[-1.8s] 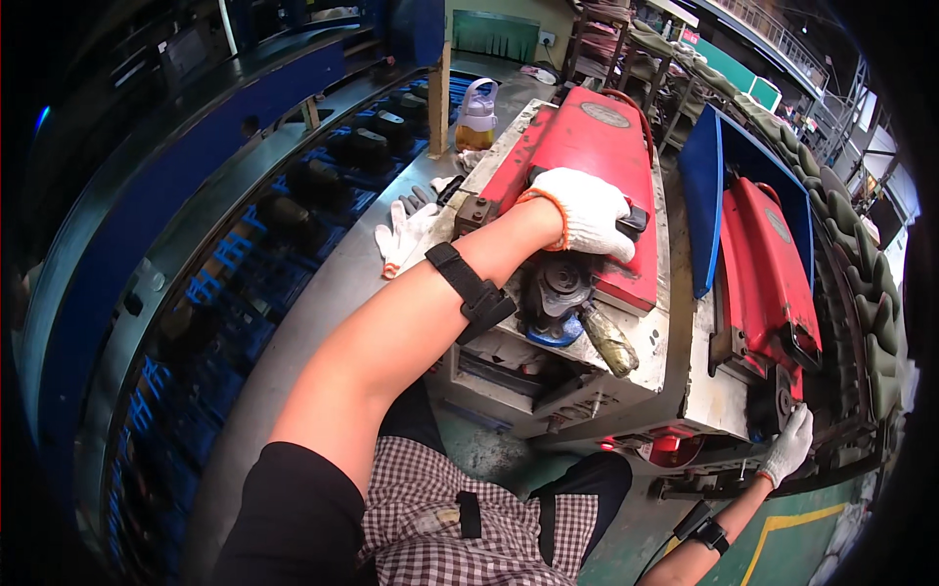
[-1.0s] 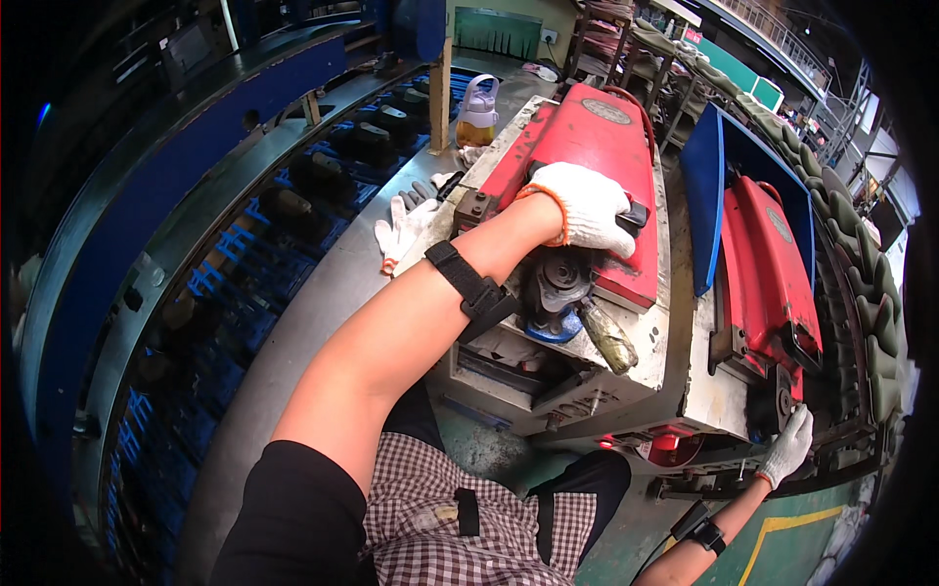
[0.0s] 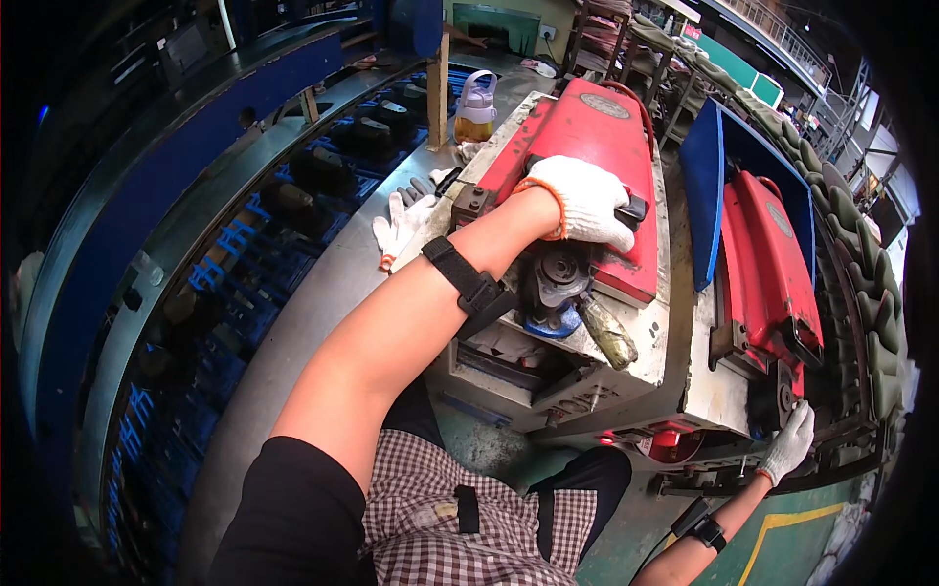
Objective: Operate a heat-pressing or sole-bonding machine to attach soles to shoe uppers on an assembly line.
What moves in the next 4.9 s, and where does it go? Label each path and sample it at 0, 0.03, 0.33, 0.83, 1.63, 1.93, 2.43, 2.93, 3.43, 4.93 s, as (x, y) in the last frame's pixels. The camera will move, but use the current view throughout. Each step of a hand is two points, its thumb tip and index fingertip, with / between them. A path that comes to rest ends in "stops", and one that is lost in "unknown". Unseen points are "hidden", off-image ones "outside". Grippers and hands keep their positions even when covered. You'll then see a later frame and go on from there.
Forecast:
red press lid with black handle: (769, 267) (769, 267) (769, 267) (769, 267) (851, 253) (860, 228) (807, 197) stops
latch lever with taped handle: (603, 327) (603, 327) (603, 327) (603, 327) (603, 327) (603, 327) (606, 321) (610, 315) stops
latch lever with taped handle: (792, 419) (792, 419) (794, 423) (784, 430) (768, 439) stops
olive shoe with black sole: hidden hidden hidden hidden (761, 315) (753, 289) (777, 343) (418, 273) (252, 222) (266, 228)
olive shoe with black sole: hidden hidden hidden hidden hidden hidden hidden (185, 305) (185, 305) (205, 308)
left hand: (627, 244)/(600, 217) (628, 244)/(600, 217) (633, 247)/(604, 217) (739, 329)/(750, 287) (839, 271)/(863, 246) (851, 228)/(868, 210) (795, 323)/(759, 204) (403, 278)/(428, 236) (287, 199)/(284, 208) (193, 294)/(208, 294)
right hand: (803, 404)/(801, 401) (803, 404)/(801, 401) (804, 408)/(803, 404) (796, 411)/(798, 412) (782, 311)/(794, 295) (752, 303)/(775, 280) (811, 350)/(784, 334) (558, 350)/(564, 270) (622, 311)/(624, 284) (623, 314)/(619, 291)

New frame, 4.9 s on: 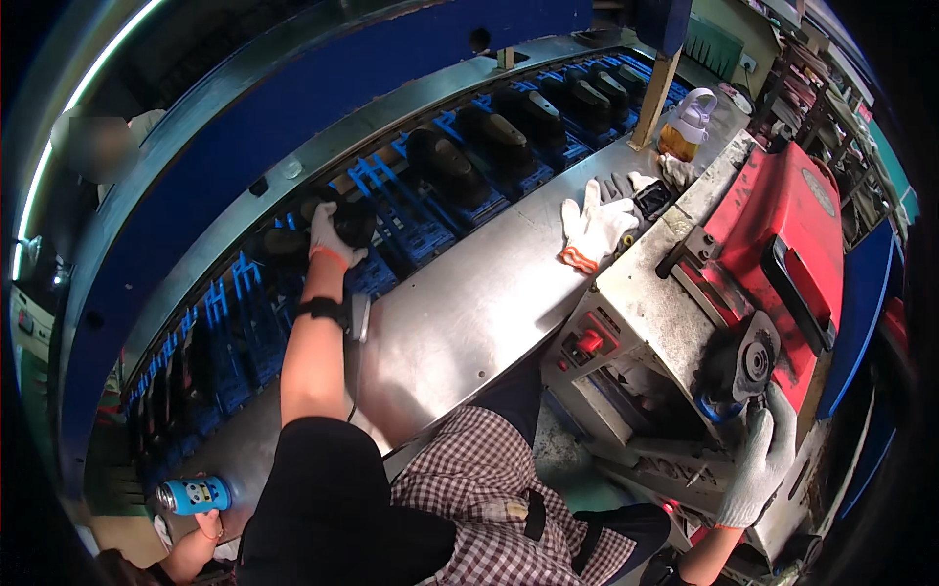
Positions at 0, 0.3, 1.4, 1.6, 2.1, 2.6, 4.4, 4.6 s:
red press lid with black handle: (895, 337) (895, 337) (895, 337) (895, 337) hidden hidden (864, 418) (864, 418)
latch lever with taped handle: (756, 403) (758, 399) (756, 433) stops
olive shoe with black sole: (345, 220) (360, 236) hidden (862, 462) (858, 422) (858, 462) hidden hidden
left hand: (334, 200)/(349, 204) (325, 256)/(373, 245) unknown

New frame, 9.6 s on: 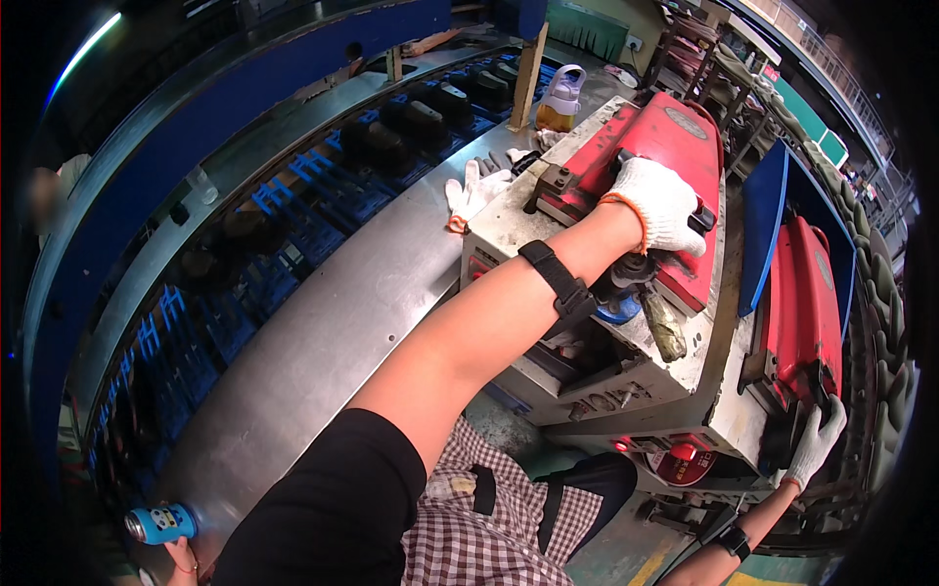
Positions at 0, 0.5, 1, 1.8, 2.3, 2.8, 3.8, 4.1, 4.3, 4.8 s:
red press lid with black handle: (668, 155) (668, 155) (668, 155) (668, 155) (668, 155) (668, 155) (736, 135) (738, 104) (714, 96) (714, 96)
latch lever with taped handle: (663, 324) (663, 324) (663, 324) (663, 324) (663, 324) (660, 323) (569, 284) stops
olive shoe with black sole: hidden hidden hidden hidden hidden hidden (650, 177) (612, 198) (638, 205) (565, 168)
left hand: (694, 249)/(666, 222) (694, 250)/(666, 221) (693, 251)/(667, 222) (694, 250)/(668, 220) (697, 246)/(670, 218) (701, 242)/(677, 226) (751, 115)/(771, 87) (741, 130)/(763, 89) (616, 195)/(629, 133) (501, 153)/(552, 164)

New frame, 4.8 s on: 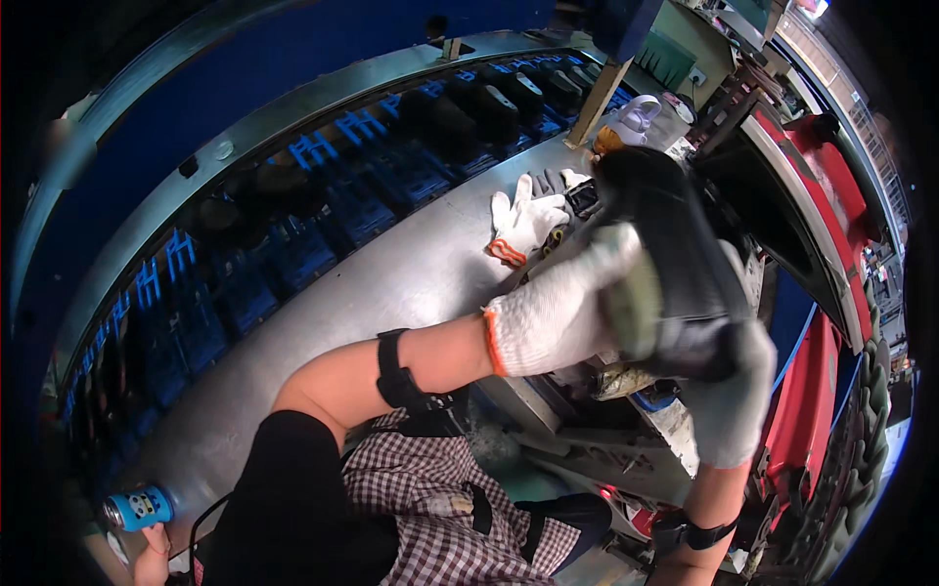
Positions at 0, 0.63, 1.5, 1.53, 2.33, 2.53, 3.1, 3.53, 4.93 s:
red press lid with black handle: (814, 198) (814, 198) (814, 198) (814, 198) (814, 198) (814, 198) (814, 198) (823, 231) (761, 252)
latch lever with taped handle: (624, 381) (624, 381) (624, 381) (624, 381) (624, 381) (624, 381) (624, 381) (624, 381) (695, 438)
olive shoe with black sole: (668, 264) (381, 133) (390, 151) stops
olive shoe with black sole: (282, 190) (282, 190) (270, 181) (262, 182) (641, 270) (692, 291) (708, 242) (725, 252) hidden
left hand: (609, 230)/(643, 238) (416, 124)/(411, 134) (298, 160)/(246, 201) (295, 164)/(244, 204) (575, 233)/(614, 238) (654, 230)/(669, 235) (814, 135)/(803, 74) (857, 195)/(852, 161) (729, 330)/(722, 297)
right hand: (751, 312)/(711, 256) (796, 464)/(809, 430) (731, 442)/(758, 426) (730, 443)/(757, 427) (710, 277)/(668, 217) (744, 264)/(703, 252) (693, 227)/(726, 222) (735, 297)/(743, 285) (711, 418)/(721, 385)

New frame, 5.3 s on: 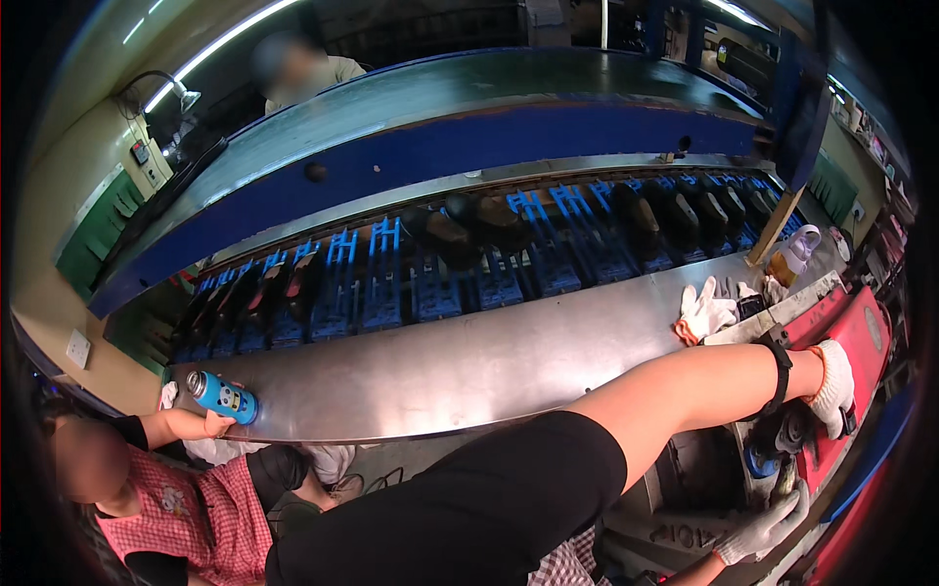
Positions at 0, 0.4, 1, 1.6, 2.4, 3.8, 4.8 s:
latch lever with taped handle: (786, 476) (786, 478) (786, 477) (785, 479) (793, 481) hidden (777, 496)

